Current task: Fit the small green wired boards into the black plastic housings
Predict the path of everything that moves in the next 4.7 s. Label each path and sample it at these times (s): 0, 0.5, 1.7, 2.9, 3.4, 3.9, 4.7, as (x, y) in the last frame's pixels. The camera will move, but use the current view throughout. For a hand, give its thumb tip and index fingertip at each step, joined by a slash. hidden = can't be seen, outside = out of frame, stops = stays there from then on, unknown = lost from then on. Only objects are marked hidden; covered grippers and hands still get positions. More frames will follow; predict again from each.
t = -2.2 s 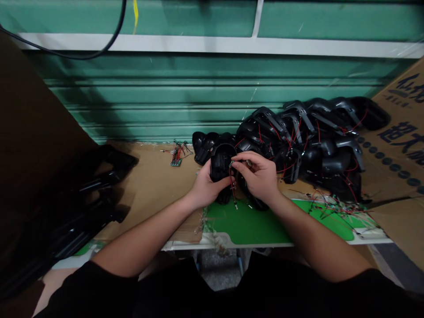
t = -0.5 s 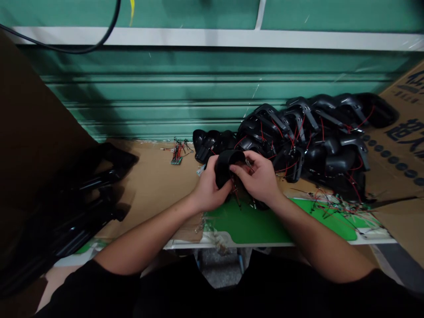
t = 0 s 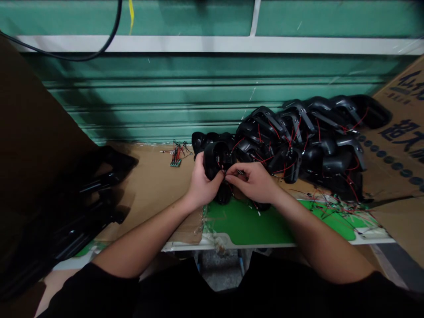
black plastic housing: (215, 160) (216, 159) (221, 163) (222, 164) (223, 164) (220, 162) (224, 165)
left hand: (225, 170)/(214, 156) (231, 173)/(218, 159) (240, 179)/(225, 168) (237, 180)/(225, 168) (234, 173)/(227, 167) (228, 169)/(222, 165) (230, 180)/(223, 170)
right hand: (227, 179)/(227, 180) (231, 173)/(230, 176) (228, 171)/(225, 173) (228, 172)/(224, 171) (231, 171)/(228, 170) (230, 170)/(227, 166) (231, 176)/(226, 174)

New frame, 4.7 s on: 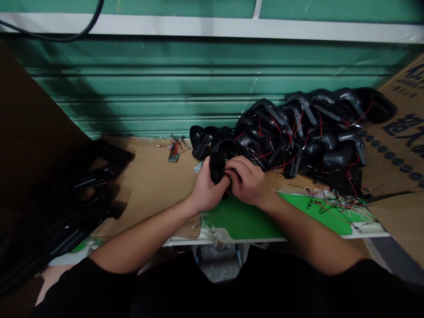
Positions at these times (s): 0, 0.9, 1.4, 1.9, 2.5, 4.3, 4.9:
black plastic housing: (222, 160) (221, 160) (224, 163) (211, 128) (217, 134) (206, 134) (206, 134)
black plastic housing: (115, 153) (115, 153) (115, 153) (115, 153) (115, 153) (126, 114) (210, 146)
small green wired board: hidden hidden hidden (239, 159) (236, 165) (222, 166) (231, 163)
left hand: (228, 176)/(221, 165) (227, 174)/(221, 162) (229, 179)/(225, 163) (207, 139)/(206, 137) (216, 136)/(210, 129) (124, 113)/(131, 116) (224, 149)/(212, 145)
right hand: (230, 171)/(225, 169) (229, 170)/(226, 169) (224, 172)/(242, 167) (230, 162)/(245, 163) (233, 175)/(230, 171) (227, 173)/(223, 165) (233, 166)/(230, 159)

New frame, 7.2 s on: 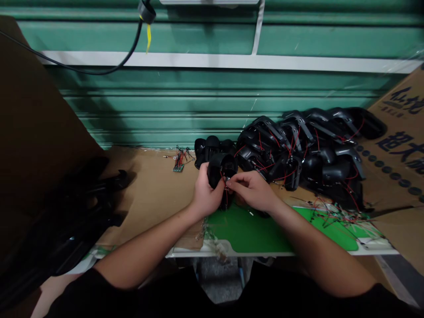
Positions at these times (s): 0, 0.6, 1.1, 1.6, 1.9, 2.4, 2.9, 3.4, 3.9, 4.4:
left hand: (223, 177)/(217, 166) (223, 179)/(218, 168) (227, 179)/(219, 168) (229, 182)/(221, 170) (230, 184)/(222, 171) (232, 183)/(222, 171) (234, 182)/(223, 172) (235, 183)/(223, 174) (234, 184)/(227, 180) (233, 184)/(228, 183)
right hand: (225, 184)/(229, 192) (230, 187)/(231, 190) (231, 185)/(232, 190) (229, 186)/(229, 190) (228, 187)/(228, 191) (232, 186)/(233, 190) stops

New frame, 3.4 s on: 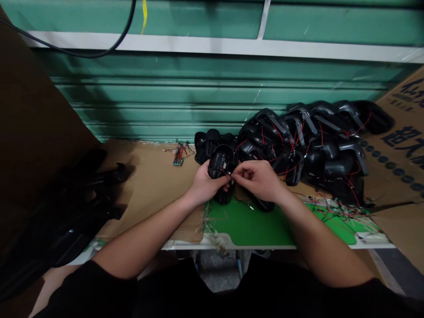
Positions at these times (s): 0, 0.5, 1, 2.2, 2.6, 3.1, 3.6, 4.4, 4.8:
left hand: (235, 178)/(223, 168) (234, 178)/(227, 175) (233, 178)/(228, 177) (243, 181)/(230, 173) (240, 182)/(229, 173) (237, 183)/(226, 173) (238, 182)/(227, 172) (234, 177)/(229, 169) (235, 174)/(230, 170)
right hand: (234, 176)/(234, 180) (233, 178)/(233, 181) (233, 179)/(234, 181) (229, 172)/(228, 174) (229, 176)/(226, 175) (229, 177)/(225, 176) (227, 175)/(225, 174) (232, 174)/(227, 173) (234, 172)/(229, 172)

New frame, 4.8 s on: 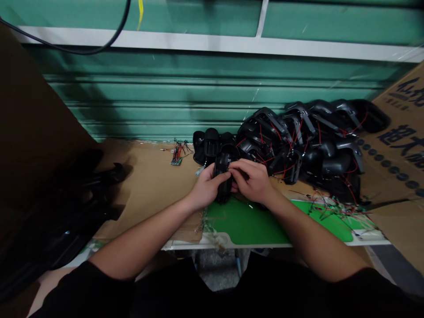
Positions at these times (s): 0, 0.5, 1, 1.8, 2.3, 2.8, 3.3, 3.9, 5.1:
black plastic housing: (224, 165) (222, 164) (224, 165) (224, 167) (222, 165) (229, 171) (215, 163) (223, 144) (224, 139)
left hand: (234, 174)/(229, 169) (225, 173)/(223, 164) (226, 172)/(225, 164) (226, 173)/(223, 166) (224, 173)/(222, 167) (229, 176)/(227, 171) (207, 157)/(205, 156) (216, 162)/(218, 165) unknown
right hand: (233, 171)/(228, 171) (228, 172)/(233, 168) (227, 173)/(230, 172) (225, 177)/(230, 175) (222, 181)/(233, 179) (222, 180)/(233, 181) (220, 183)/(223, 175) (230, 149)/(237, 149) (231, 175)/(231, 172)

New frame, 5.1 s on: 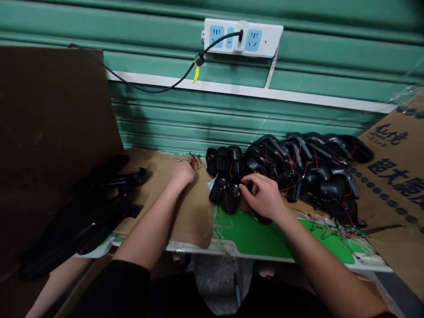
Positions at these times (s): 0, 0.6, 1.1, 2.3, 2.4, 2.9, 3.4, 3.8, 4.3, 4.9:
strip of green wired boards: hidden (229, 169) (235, 182) (238, 182) (237, 182) (230, 184) (225, 182) (227, 187) (225, 186) (228, 189)
right hand: (242, 186)/(242, 184) (232, 173)/(229, 169) (236, 179)/(235, 181) (240, 177)/(238, 172) (242, 175)/(239, 169) (243, 177)/(241, 175) (241, 177)/(239, 176) (238, 177)/(236, 181) stops

